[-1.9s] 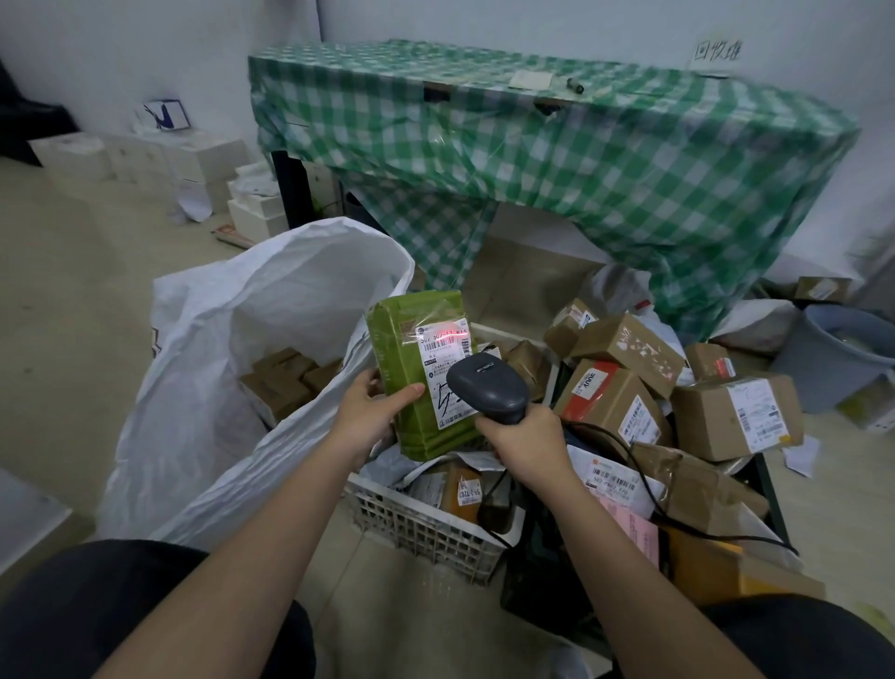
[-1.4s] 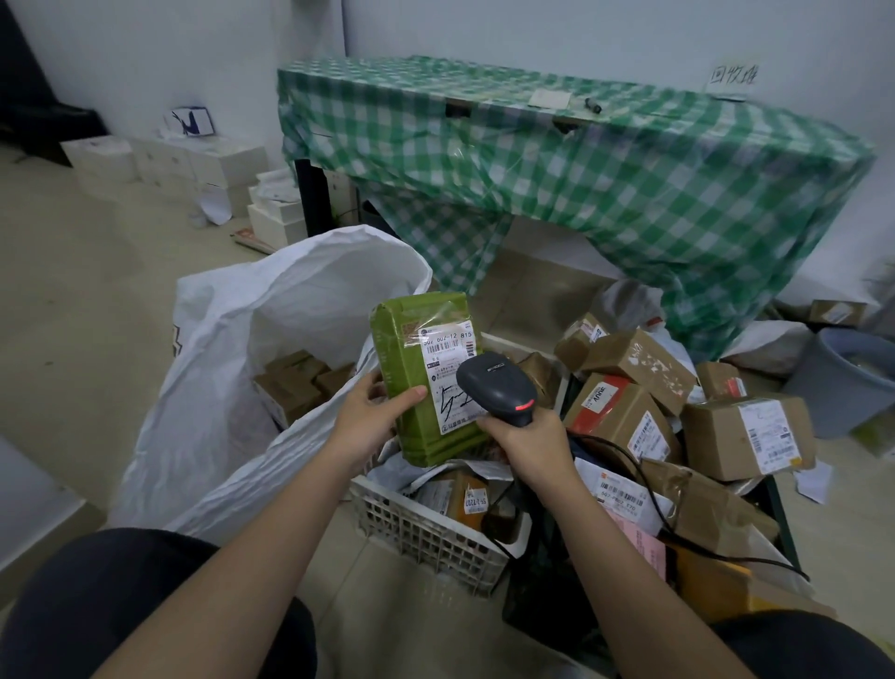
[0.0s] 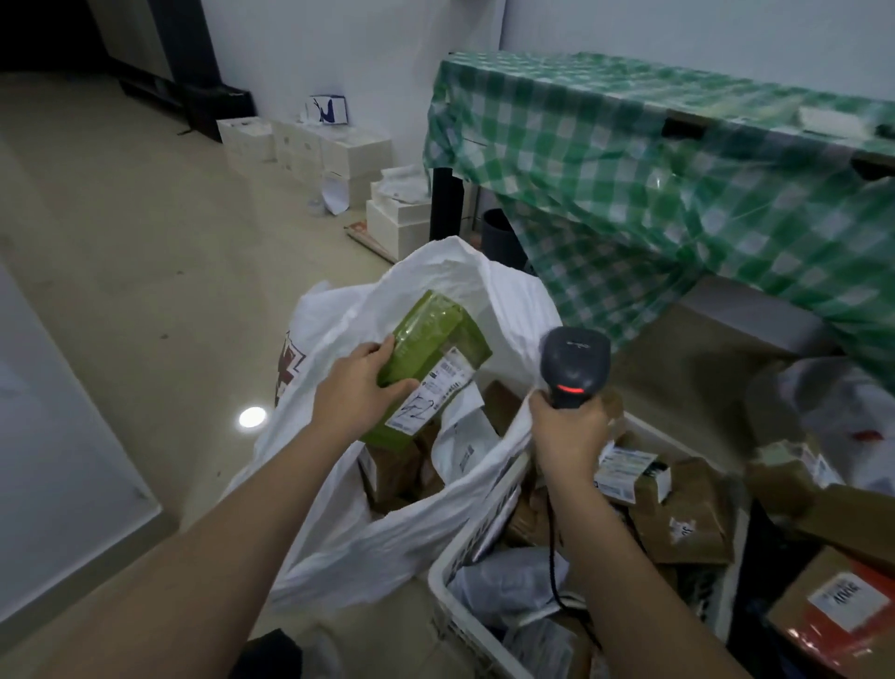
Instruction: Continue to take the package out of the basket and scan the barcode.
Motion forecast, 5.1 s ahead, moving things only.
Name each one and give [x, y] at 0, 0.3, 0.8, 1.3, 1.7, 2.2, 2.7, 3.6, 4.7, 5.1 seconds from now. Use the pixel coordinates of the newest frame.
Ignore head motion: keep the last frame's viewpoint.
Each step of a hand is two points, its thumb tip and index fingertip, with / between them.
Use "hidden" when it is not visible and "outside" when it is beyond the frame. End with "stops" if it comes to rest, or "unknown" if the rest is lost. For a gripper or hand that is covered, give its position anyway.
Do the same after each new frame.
black barcode scanner: [575, 365] [601, 379] [575, 348] [583, 336] [596, 308] [619, 363] [783, 525] [706, 484] [837, 598] [868, 632]
green wrapped package: [427, 364] [459, 360] [447, 417] stops
white woven bag: [392, 434] [392, 434] [402, 436] [413, 433] [403, 414] [407, 434] [387, 419] stops
long brown cardboard box: hidden hidden hidden hidden hidden [575, 438] [575, 438] [612, 436] [707, 585] [645, 507]
left hand: [417, 374]/[388, 327] [435, 380]/[423, 335] [381, 338]/[356, 302] [408, 307]/[405, 302] [364, 199]/[365, 226] [397, 267]/[389, 224] [613, 419]/[621, 404] [596, 497]/[584, 430] [699, 596]/[619, 539] [655, 550]/[579, 472]
right hand: [537, 393]/[551, 388] [563, 409]/[574, 416] [542, 370]/[555, 367] [552, 351]/[570, 345] [565, 326]/[584, 319] [575, 395]/[592, 400] [750, 561]/[764, 582] [677, 501]/[691, 515] [772, 616]/[781, 581] [790, 623]/[806, 612]

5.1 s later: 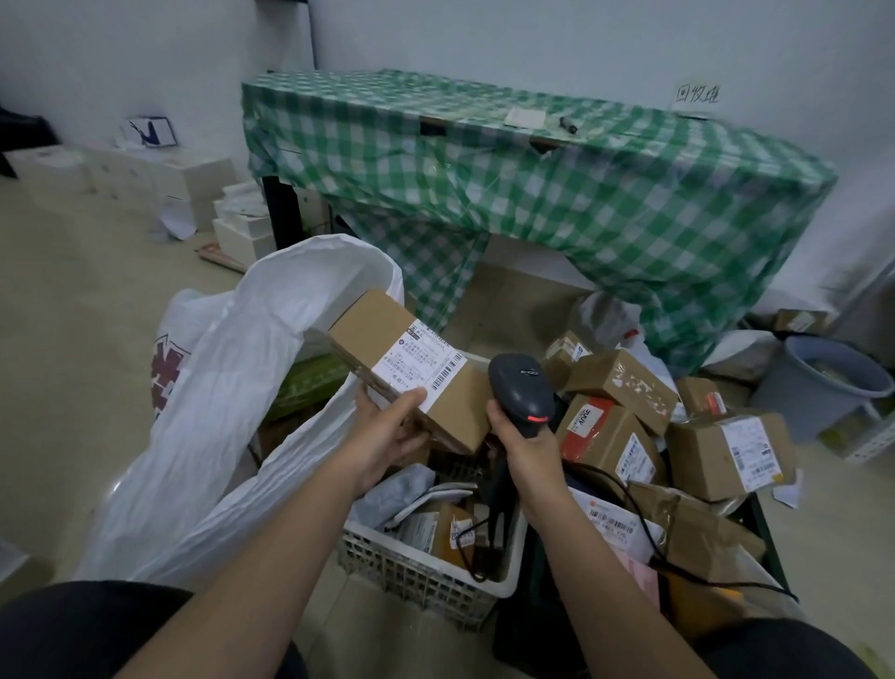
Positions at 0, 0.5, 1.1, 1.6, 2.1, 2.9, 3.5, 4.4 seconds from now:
black barcode scanner: [522, 393] [503, 377] [493, 450] [464, 508] [475, 505] [470, 447] [454, 468] [411, 377]
long brown cardboard box: [413, 370] [398, 336] [413, 455] [406, 542] [405, 517] [423, 510] [397, 443] [276, 363]
left hand: [423, 394]/[383, 369] [416, 393]/[363, 342] [443, 512]/[383, 444] [393, 515]/[374, 461] [396, 513]/[365, 490] [412, 522]/[388, 483] [395, 464]/[368, 436] [273, 379]/[252, 355]
right hand: [487, 402]/[498, 397] [467, 400]/[480, 389] [473, 478]/[486, 468] [455, 542]/[464, 535] [453, 531]/[466, 528] [449, 473]/[458, 471] [445, 505]/[447, 525] [397, 411]/[406, 420]

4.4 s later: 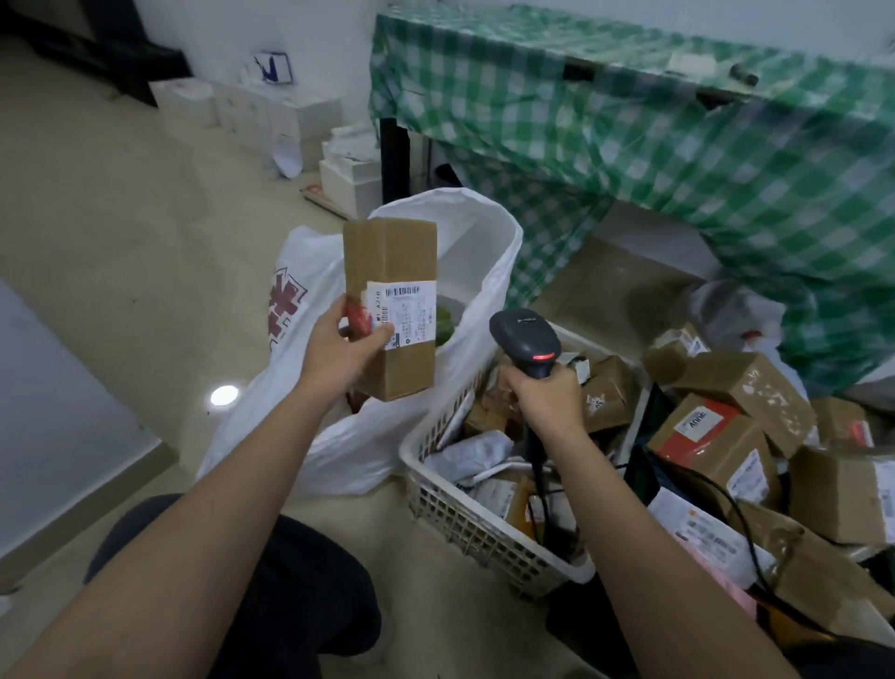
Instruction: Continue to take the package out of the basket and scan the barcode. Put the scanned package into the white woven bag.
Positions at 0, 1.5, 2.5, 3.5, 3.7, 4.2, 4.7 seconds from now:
black barcode scanner: [526, 342] [598, 398] [614, 389] [608, 391] [588, 381] [562, 376] [568, 391]
long brown cardboard box: [392, 307] [425, 324] stops
small pale gray mailer: [468, 456] [498, 436] [531, 394] [516, 403] [524, 421] [518, 467] [491, 397]
left hand: [390, 322]/[371, 296] [510, 429]/[497, 417] [469, 357]/[479, 363] [447, 401]/[464, 369] [469, 374]/[468, 338] [517, 407]/[514, 413] [459, 365]/[453, 378]
right hand: [505, 374]/[515, 384] [577, 421]/[584, 428] [582, 403]/[587, 408] [558, 416]/[580, 405] [554, 420]/[568, 398] [550, 428]/[553, 409] [552, 418]/[559, 428]

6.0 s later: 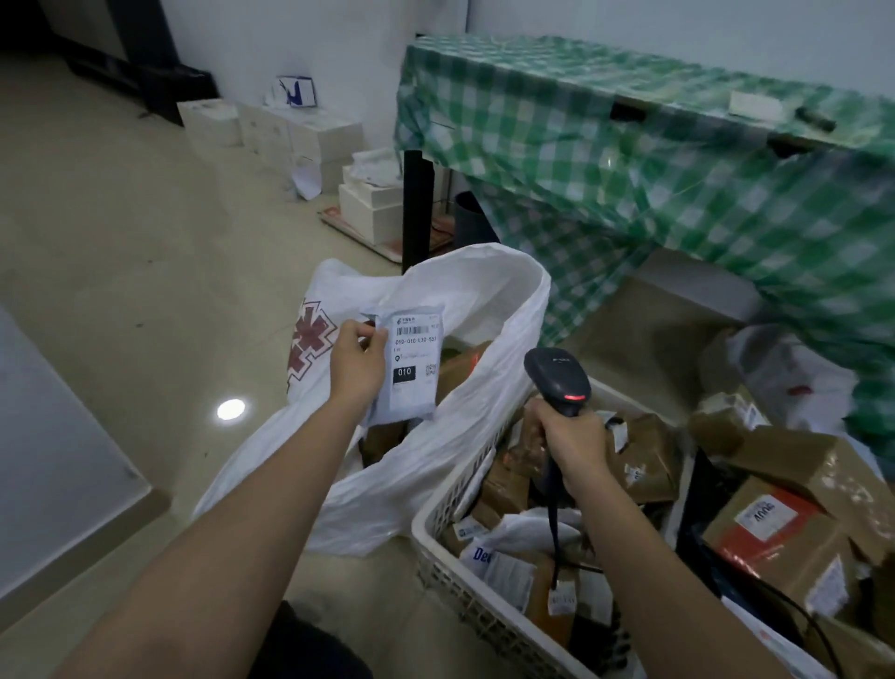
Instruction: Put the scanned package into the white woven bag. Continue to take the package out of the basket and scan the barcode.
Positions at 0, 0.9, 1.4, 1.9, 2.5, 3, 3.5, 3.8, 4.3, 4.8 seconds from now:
black barcode scanner: [558, 379] [624, 400] [675, 462] [668, 463] [677, 473] [646, 478] [607, 481] [601, 478] [561, 390] [516, 353]
small box with black tape: [588, 424] [588, 424] [588, 423] [584, 428] [585, 437] [546, 453] [536, 433] [538, 432] [447, 353] [436, 389]
left hand: [378, 323]/[376, 335] [511, 332]/[513, 323] [603, 438]/[578, 429] [596, 428]/[562, 430] [593, 458]/[549, 437] [526, 467]/[517, 456] [520, 447]/[511, 430] [521, 445]/[510, 426] [427, 358]/[422, 346] [430, 388]/[418, 367]
right hand: [534, 406]/[543, 412] [597, 417]/[603, 426] [642, 473]/[649, 483] [640, 473]/[646, 476] [626, 480]/[636, 474] [614, 497]/[625, 514] [592, 519]/[598, 540] [590, 518]/[595, 538] [536, 415]/[540, 426] [496, 370]/[501, 376]

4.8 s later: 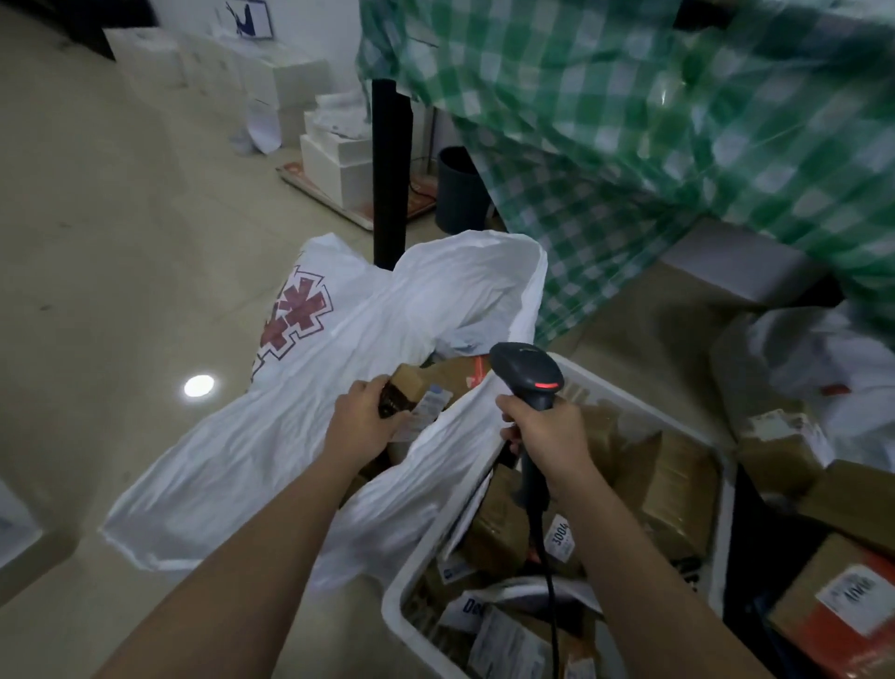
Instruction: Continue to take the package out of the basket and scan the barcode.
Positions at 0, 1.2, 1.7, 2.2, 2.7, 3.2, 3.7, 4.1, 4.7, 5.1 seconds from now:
black barcode scanner: [527, 374] [731, 561] [816, 543] [892, 618] [815, 605] [777, 654] [702, 666] [699, 664] [606, 419] [569, 337]
white bubble mailer: hidden [590, 573] [586, 499] [568, 479] [501, 581] [504, 499] [502, 439] [501, 425] [425, 386] [478, 372]
left hand: [408, 412]/[392, 381] [615, 597]/[596, 579] [620, 504]/[617, 496] [539, 564]/[508, 518] [590, 629]/[531, 617] [484, 552]/[486, 554] [461, 534]/[464, 518] [464, 527]/[461, 493] [344, 433]/[341, 407] [336, 360]/[327, 347]
right hand: [499, 399]/[506, 404] [702, 590]/[703, 607] [734, 562]/[755, 540] [765, 619]/[811, 602] [737, 671]/[781, 666] outside outside outside [555, 449]/[574, 438] [523, 367]/[542, 368]

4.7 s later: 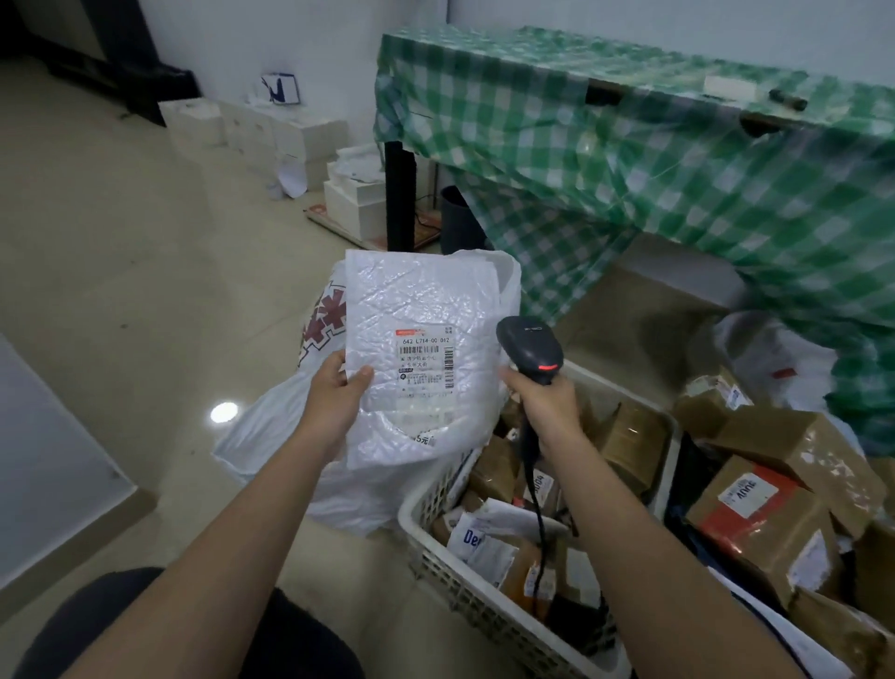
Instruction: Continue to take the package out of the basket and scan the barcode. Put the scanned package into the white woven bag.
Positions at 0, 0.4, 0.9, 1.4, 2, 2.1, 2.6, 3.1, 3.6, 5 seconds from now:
black barcode scanner: [530, 349] [518, 310] [495, 315] [450, 298] [512, 341] [548, 365] [609, 493] [615, 488] [648, 458] [617, 450]
white woven bag: [343, 399] [364, 380] [379, 388] [381, 370] [387, 369] [379, 368] stops
white bubble mailer: [422, 356] [463, 350] [450, 374] [422, 380] [403, 380] stops
white envelope with blue lettering: [496, 526] [496, 526] [496, 526] [496, 526] [496, 526] [496, 526] [521, 519] [531, 516] [567, 466] [502, 439]
left hand: [367, 365]/[365, 351] [358, 338]/[351, 332] [370, 390]/[339, 356] [280, 269]/[279, 258] [364, 311]/[358, 277] [409, 335]/[409, 302] [501, 526]/[495, 494] [506, 498]/[500, 502] [547, 498]/[547, 490] [453, 427]/[460, 419]
right hand: [499, 368]/[513, 364] [489, 333]/[501, 332] [473, 339]/[484, 341] [427, 321]/[438, 323] [489, 363]/[501, 370] [524, 390]/[534, 395] [585, 506]/[592, 517] [592, 499]/[594, 509] [593, 456]/[626, 457] [607, 490]/[624, 507]

